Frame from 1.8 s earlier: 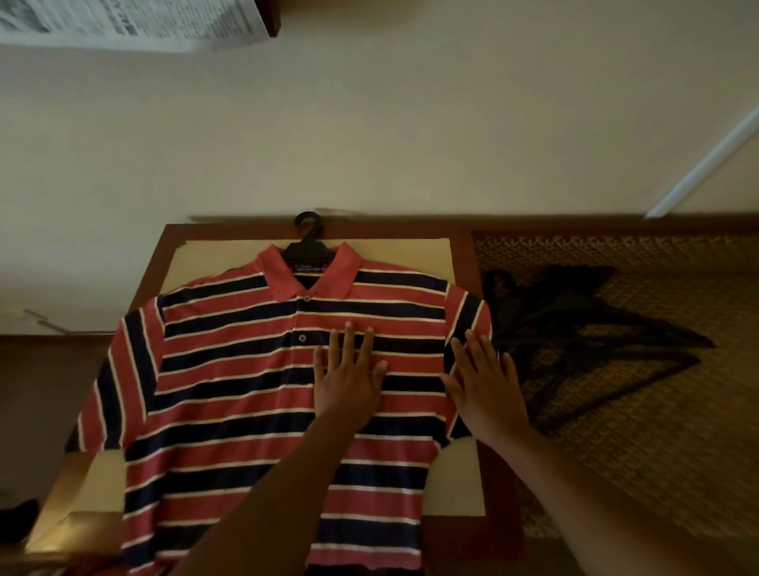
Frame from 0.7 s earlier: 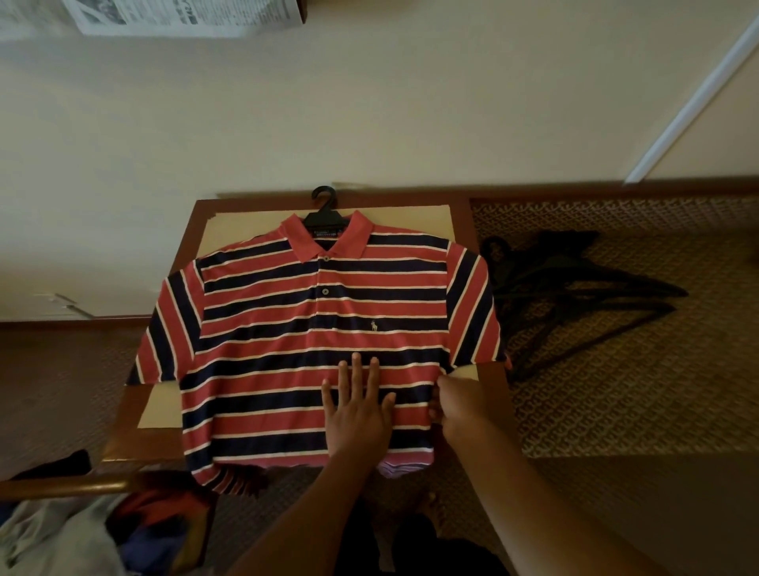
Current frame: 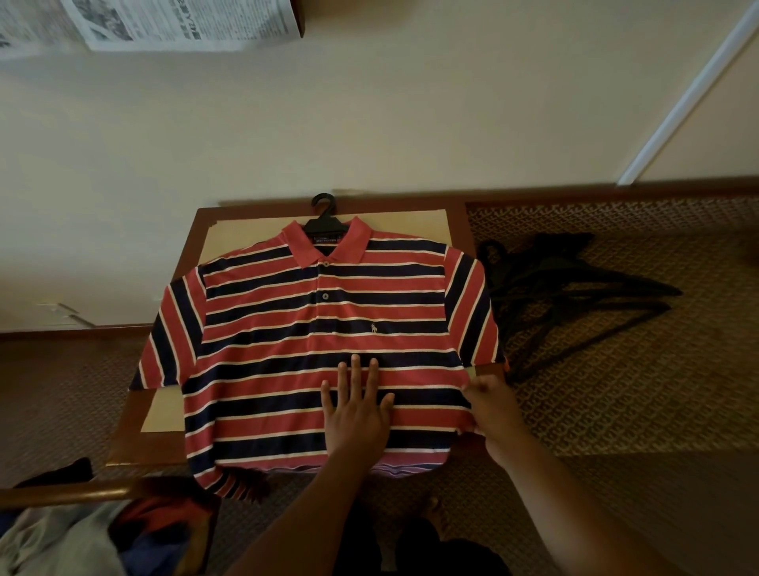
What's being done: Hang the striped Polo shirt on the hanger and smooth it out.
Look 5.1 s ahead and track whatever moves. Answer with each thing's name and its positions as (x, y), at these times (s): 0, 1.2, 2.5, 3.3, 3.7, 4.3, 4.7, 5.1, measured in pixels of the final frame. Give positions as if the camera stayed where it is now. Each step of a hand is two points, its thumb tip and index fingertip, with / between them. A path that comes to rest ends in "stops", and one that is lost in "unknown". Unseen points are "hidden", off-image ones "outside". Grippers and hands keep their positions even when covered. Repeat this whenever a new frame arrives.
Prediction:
left hand: (390, 392)/(370, 356) (391, 391)/(371, 356) (256, 423)/(239, 383) (153, 424)/(142, 398) (151, 396)/(136, 363) (169, 353)/(159, 327) (179, 337)/(156, 309) (190, 310)/(171, 290)
right hand: (465, 379)/(458, 377) (459, 430)/(458, 435) (373, 393)/(397, 379) (197, 399)/(231, 370) (173, 387)/(210, 357) (172, 380)/(212, 337) (182, 354)/(228, 319) (223, 306)/(241, 276)

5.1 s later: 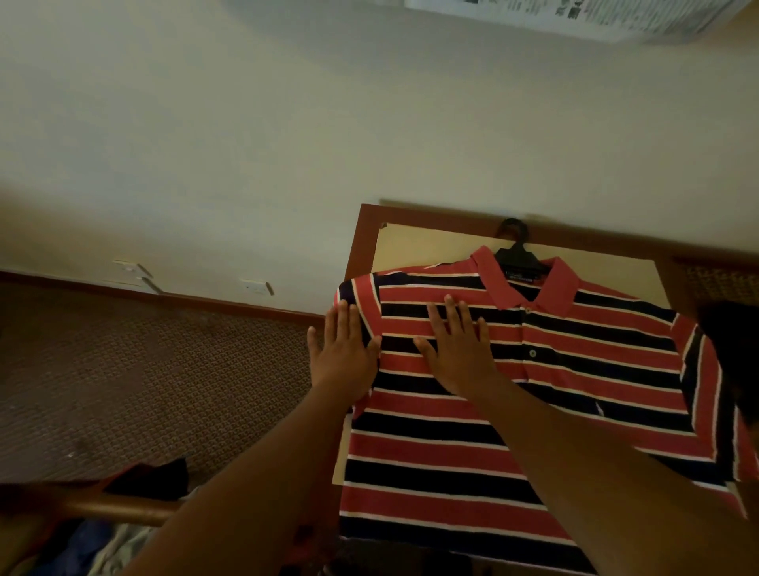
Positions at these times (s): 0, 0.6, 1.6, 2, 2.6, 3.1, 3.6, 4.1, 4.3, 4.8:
red and navy striped polo shirt: (528, 410) (528, 410) (523, 396) (541, 396) (630, 523) outside outside outside outside outside
black plastic hanger: (517, 255) (517, 255) (523, 256) (548, 245) (754, 275) outside hidden hidden hidden hidden
left hand: (378, 334)/(350, 303) (492, 286)/(459, 259) (492, 262)/(477, 247) (503, 255)/(489, 257) (662, 283)/(613, 271) outside outside unknown
right hand: (415, 336)/(431, 300) (520, 268)/(515, 239) (556, 281)/(564, 268) (589, 273)/(601, 279) outside outside unknown

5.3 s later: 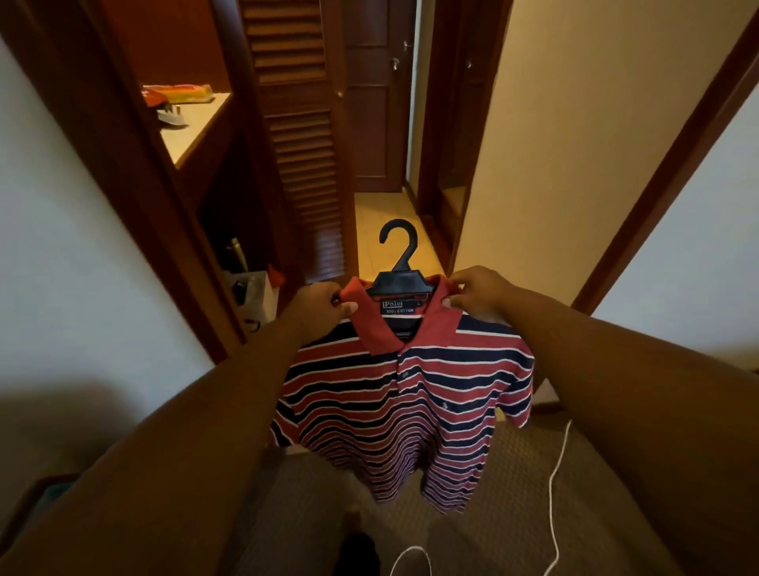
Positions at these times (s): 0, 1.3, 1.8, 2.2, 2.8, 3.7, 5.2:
red and navy striped polo shirt: (403, 404) (423, 142) (405, 109) (373, 91) (310, 68) outside outside
black plastic hanger: (400, 280) (421, 100) (398, 73) (356, 61) (282, 26) outside hidden
left hand: (356, 301)/(346, 306) (403, 108)/(398, 113) (385, 81)/(380, 83) (348, 71)/(345, 74) (278, 39)/(274, 41) outside outside
right hand: (439, 299)/(441, 298) (437, 105)/(435, 106) (412, 79)/(411, 80) (369, 67)/(371, 64) (296, 31)/(297, 31) outside outside

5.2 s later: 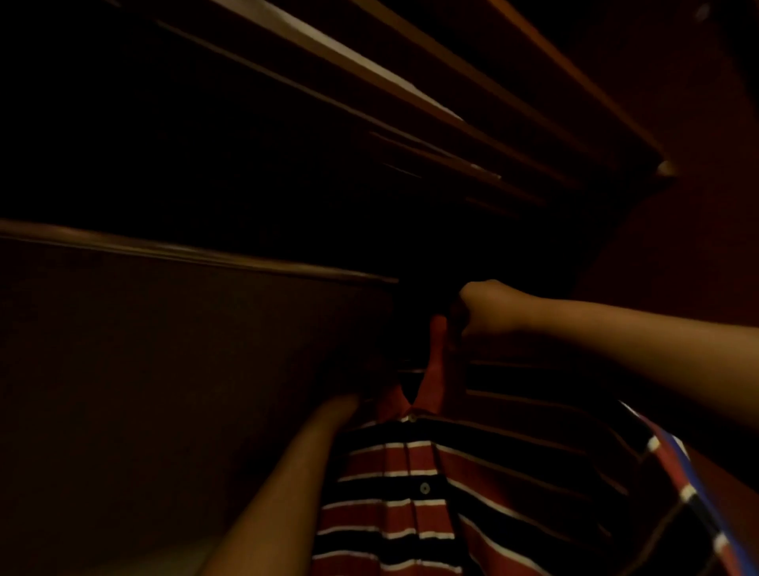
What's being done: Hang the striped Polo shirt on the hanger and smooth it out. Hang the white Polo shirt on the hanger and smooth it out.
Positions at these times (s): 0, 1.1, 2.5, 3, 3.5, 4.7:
red and navy striped polo shirt: (451, 487) outside hidden hidden hidden hidden
left hand: (360, 394)/(351, 393) (329, 430)/(323, 415) unknown
right hand: (447, 330)/(441, 313) (505, 352)/(512, 358) unknown

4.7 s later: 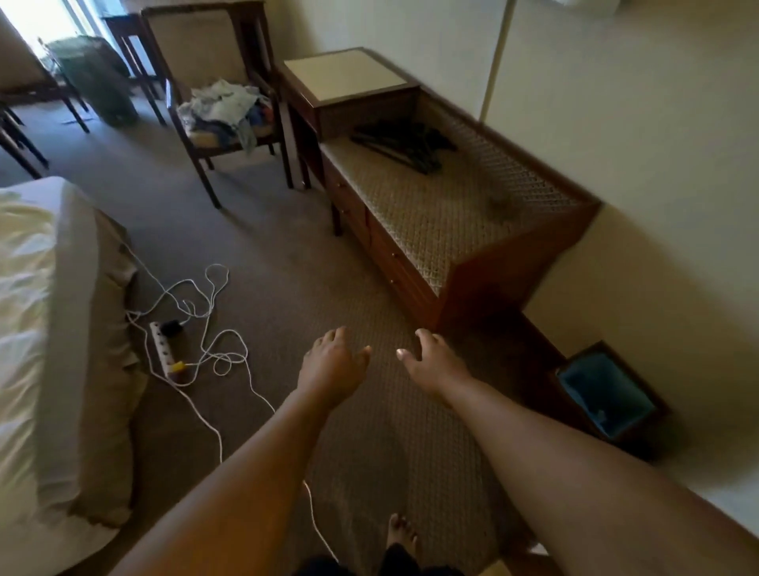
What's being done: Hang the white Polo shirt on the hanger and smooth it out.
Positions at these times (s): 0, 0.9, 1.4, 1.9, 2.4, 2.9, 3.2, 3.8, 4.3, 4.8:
black plastic hanger: hidden (412, 143) (412, 143) (420, 139) (421, 142) (413, 104) (391, 81) (324, 56) (330, 54) (354, 56)
left hand: (369, 345)/(346, 323) (356, 125)/(350, 121) (398, 110)/(397, 109) (405, 123)/(409, 122) (403, 124)/(408, 125) (389, 88)/(393, 90) (364, 67)/(367, 70) (300, 46)/(303, 49) (311, 44)/(314, 46) (341, 46)/(343, 48)
right hand: (397, 347)/(417, 325) (376, 130)/(392, 132) (414, 121)/(425, 128) (424, 140)/(433, 143) (428, 143)/(431, 146) (426, 103)/(430, 105) (404, 80)/(407, 81) (338, 53)/(339, 57) (340, 56)/(340, 58) (359, 58)/(360, 61)

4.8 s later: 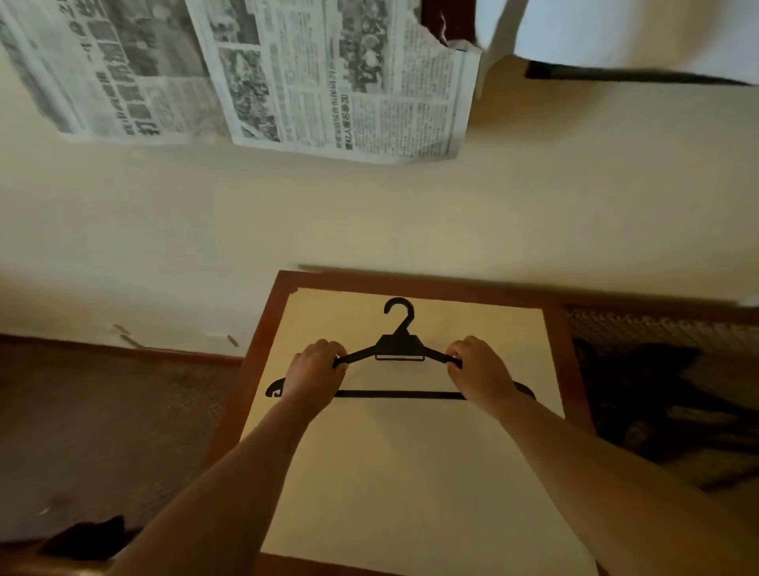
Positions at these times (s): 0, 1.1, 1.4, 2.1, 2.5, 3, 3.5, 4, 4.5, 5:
black plastic hanger: (400, 350) (411, 315) (412, 310) (408, 310) (408, 310) (408, 310) hidden hidden hidden hidden
left hand: (345, 356)/(346, 352) (364, 314)/(366, 308) (363, 310)/(366, 304) (334, 345)/(318, 323) (177, 486)/(144, 473) outside outside outside outside outside
right hand: (449, 358)/(446, 359) (451, 324)/(453, 319) (451, 320)/(453, 315) (376, 344)/(385, 319) (221, 452)/(229, 408) outside outside outside outside outside

